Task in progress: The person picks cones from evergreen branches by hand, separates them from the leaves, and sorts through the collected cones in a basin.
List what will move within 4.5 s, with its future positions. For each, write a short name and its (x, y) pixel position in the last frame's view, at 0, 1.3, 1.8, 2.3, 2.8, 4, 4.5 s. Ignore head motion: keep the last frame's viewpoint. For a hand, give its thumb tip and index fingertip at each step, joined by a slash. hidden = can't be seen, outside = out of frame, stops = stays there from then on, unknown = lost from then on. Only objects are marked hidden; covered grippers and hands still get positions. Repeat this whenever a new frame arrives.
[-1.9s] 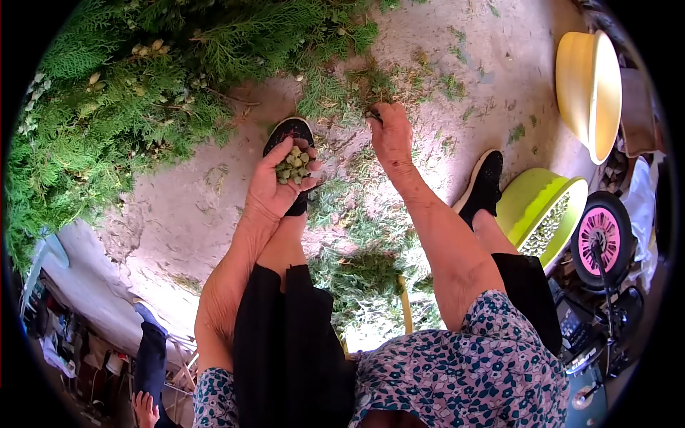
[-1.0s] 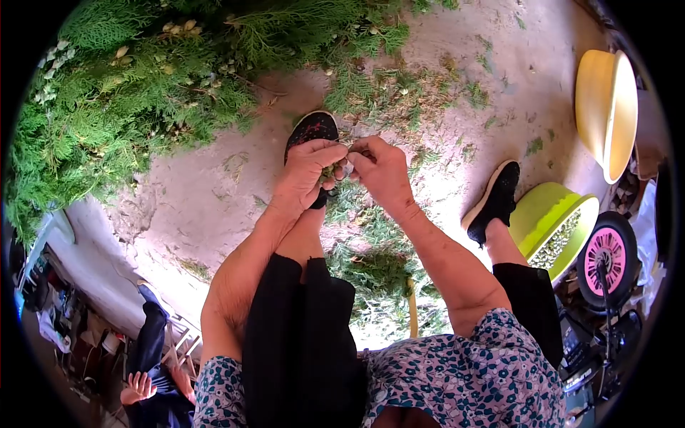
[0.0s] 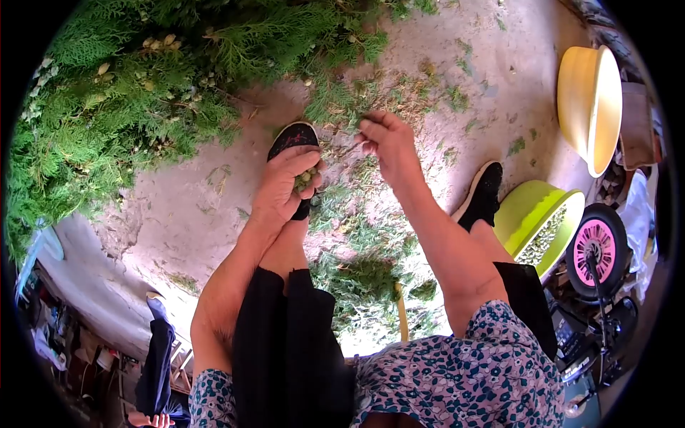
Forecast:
handful of green cones: (305, 180) (289, 173) (295, 157) hidden outside (518, 397) hidden
left hand: (313, 154)/(316, 152) (286, 148)/(299, 149) (283, 144)/(303, 143) unknown
right hand: (363, 123)/(362, 116) (313, 88)/(309, 80) (299, 210)/(295, 194) unknown

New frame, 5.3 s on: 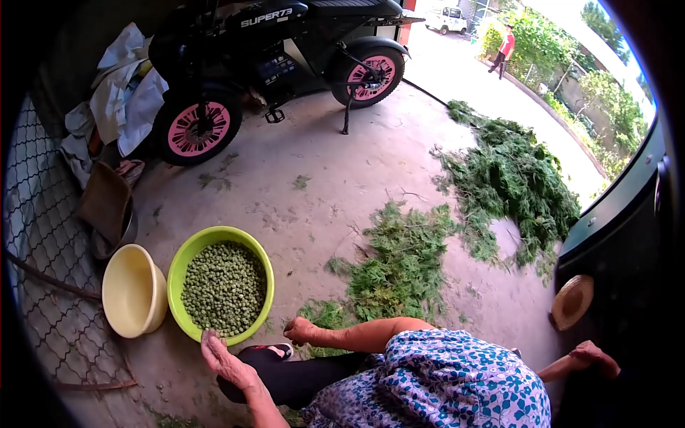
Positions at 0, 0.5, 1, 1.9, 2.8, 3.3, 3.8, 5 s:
small green cone with stem: hidden hidden hidden hidden hidden (232, 267) (233, 301) hidden
left hand: (210, 339)/(207, 331) (219, 320)/(217, 314) (269, 297)/(267, 292) (241, 302)/(236, 289) (234, 290)/(226, 280) (229, 287)/(226, 281) (227, 303)/(227, 300) (185, 324)/(184, 323)
right hand: (284, 334)/(284, 335) (279, 347)/(280, 347) (286, 341)/(288, 342) (233, 257)/(226, 254) (233, 259)/(225, 256) (229, 264)/(230, 266) (236, 295)/(236, 297) (235, 288)/(235, 285)

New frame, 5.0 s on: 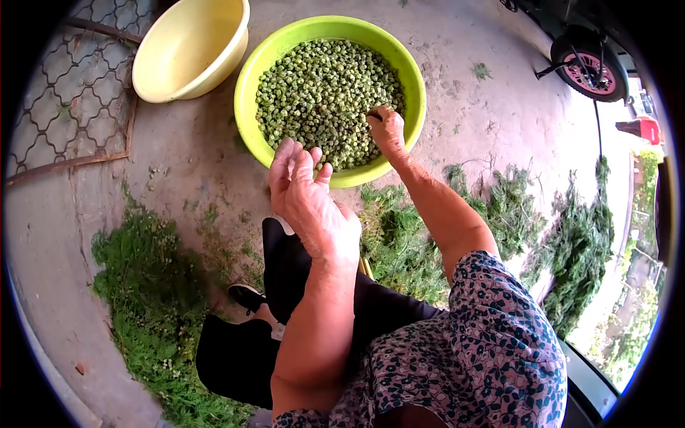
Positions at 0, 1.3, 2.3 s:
small green cone with stem: (374, 114) (378, 166) hidden
left hand: (298, 151)/(290, 142) (364, 150)/(358, 141) (359, 121)/(349, 114)
right hand: (365, 118)/(367, 115) (389, 163)/(383, 165) (383, 117)/(386, 123)

